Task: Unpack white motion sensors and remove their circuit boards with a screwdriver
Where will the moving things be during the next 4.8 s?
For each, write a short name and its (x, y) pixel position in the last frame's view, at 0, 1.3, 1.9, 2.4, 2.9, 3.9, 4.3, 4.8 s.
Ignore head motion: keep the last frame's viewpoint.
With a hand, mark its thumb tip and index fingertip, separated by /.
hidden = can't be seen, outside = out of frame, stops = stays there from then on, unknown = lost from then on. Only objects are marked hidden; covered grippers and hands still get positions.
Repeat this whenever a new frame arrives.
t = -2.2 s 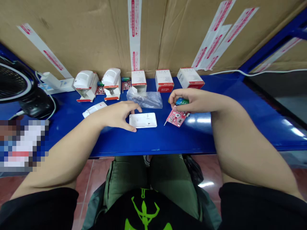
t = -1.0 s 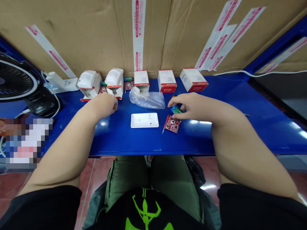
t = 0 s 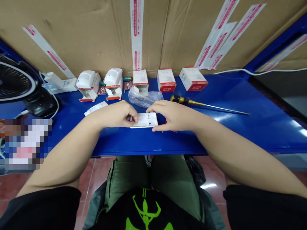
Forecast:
white sensor front housing: (96, 109) (130, 109) (144, 116) (143, 115) (142, 115) (142, 115) (142, 115) (142, 119)
left hand: (131, 123)/(135, 128) (123, 119)/(131, 107) (137, 124)/(143, 113) (138, 125)/(144, 112) (137, 126)/(142, 112) (141, 128)/(147, 111) stops
right hand: (151, 130)/(145, 117) (151, 127)/(143, 109) (151, 125)/(144, 106) (150, 125)/(145, 108) (150, 126)/(147, 110) (150, 129)/(147, 105) (148, 128)/(147, 106) (150, 124)/(146, 114)

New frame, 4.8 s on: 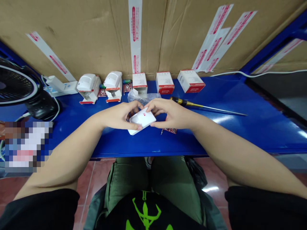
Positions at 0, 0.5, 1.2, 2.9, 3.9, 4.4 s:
white sensor front housing: (141, 121) (134, 123) (132, 123) stops
clear plastic bag: (143, 97) (143, 97) (161, 92) (138, 96) (136, 97) hidden
left hand: (141, 129)/(144, 113) (134, 131)/(140, 118) (131, 98)/(137, 89) (133, 101)/(139, 91) (131, 100)/(137, 93) (130, 99)/(138, 93)
right hand: (149, 126)/(145, 116) (154, 106)/(150, 96) (162, 88)/(170, 88) (143, 99)/(138, 94) (140, 100)/(136, 96) (143, 102)/(139, 95)

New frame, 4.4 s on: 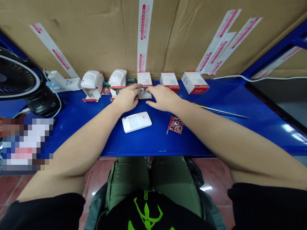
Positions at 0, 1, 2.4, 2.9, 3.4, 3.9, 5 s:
white sensor front housing: (137, 122) (137, 122) (150, 94) (144, 77) stops
red circuit board with battery: (176, 125) (176, 125) (176, 125) (176, 125) (176, 125) (165, 113) hidden
left hand: (134, 98)/(142, 92) (134, 99)/(141, 90) (129, 94)/(133, 90) (127, 93)/(129, 90) (129, 94)/(131, 91) (130, 95)/(133, 93) (134, 102)/(138, 95)
right hand: (147, 101)/(144, 94) (145, 93)/(144, 95) (149, 107)/(142, 91) (143, 86)/(136, 75) (165, 115)/(167, 104) (163, 119)/(156, 107) unknown

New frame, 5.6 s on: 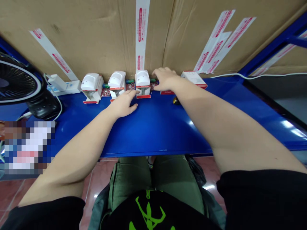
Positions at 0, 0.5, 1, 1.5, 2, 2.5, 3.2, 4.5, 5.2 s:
red and white sensor box: (166, 88) (172, 75) (152, 109) (151, 102) (151, 100) (150, 103) (140, 101) (140, 110) (140, 110)
clear plastic bag: hidden hidden hidden hidden hidden hidden (168, 93) (153, 92) (133, 89)
left hand: (134, 105)/(139, 93) (132, 97)/(135, 90) (141, 122)/(148, 102) (138, 117)/(143, 99) (142, 113)/(142, 95) (144, 113)/(145, 96) (133, 115)/(135, 96) (148, 90)/(135, 94) (128, 81)/(133, 83)
right hand: (154, 90)/(152, 78) (167, 82)/(168, 73) (150, 118)/(151, 105) (160, 107)/(159, 97) (157, 101)/(154, 102) (157, 103)/(157, 103) (173, 87)/(178, 88) (164, 95)/(165, 88) (165, 104)/(163, 90)

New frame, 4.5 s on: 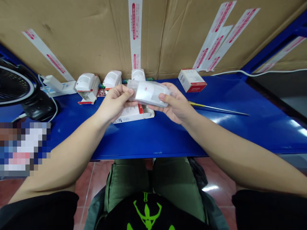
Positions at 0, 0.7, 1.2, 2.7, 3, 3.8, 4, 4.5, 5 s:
red and white sensor box: (130, 113) (130, 113) (130, 113) (139, 108) (137, 103) (139, 102) (140, 104) (140, 104) (138, 103)
white motion sensor: (153, 94) (158, 96) (171, 120) (169, 125) stops
clear plastic bag: (146, 93) (126, 89) (132, 87) (152, 105) (149, 100) stops
left hand: (139, 91)/(128, 95) (119, 82)/(126, 84) (113, 81)/(122, 77) (138, 119)/(145, 101) (138, 115)/(141, 95) (140, 112)/(142, 92) (141, 113)/(145, 95) (142, 113)/(145, 95) (139, 112)/(143, 92)
right hand: (155, 96)/(159, 88) (158, 106)/(157, 90) (174, 125)/(169, 116) (148, 107)/(151, 104) (152, 109)/(145, 107) (153, 105)/(145, 100) (152, 104)/(150, 101) (152, 106)/(144, 107) (153, 106)/(150, 99)

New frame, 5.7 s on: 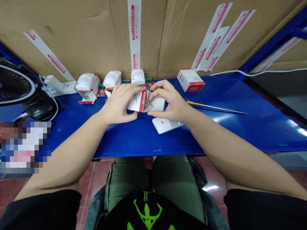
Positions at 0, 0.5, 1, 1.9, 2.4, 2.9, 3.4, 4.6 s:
red and white sensor box: (139, 102) (171, 69) (161, 81) (162, 84) stops
white motion sensor: (167, 125) (167, 125) (167, 125) (170, 123) (146, 124) (141, 117) (135, 110) (132, 111)
long screwdriver with black and yellow handle: (193, 103) (193, 103) (193, 103) (193, 108) (188, 91) (179, 58) (176, 90) (178, 107)
left hand: (138, 113)/(145, 89) (135, 100)/(131, 77) (136, 106)/(139, 101) (158, 139)/(168, 127) (150, 139)/(144, 124) (148, 131)/(139, 114) (146, 121)/(136, 107) (142, 118)/(144, 112)
right hand: (146, 114)/(147, 103) (169, 87)/(179, 74) (157, 89)/(164, 74) (181, 114)/(180, 113) unknown

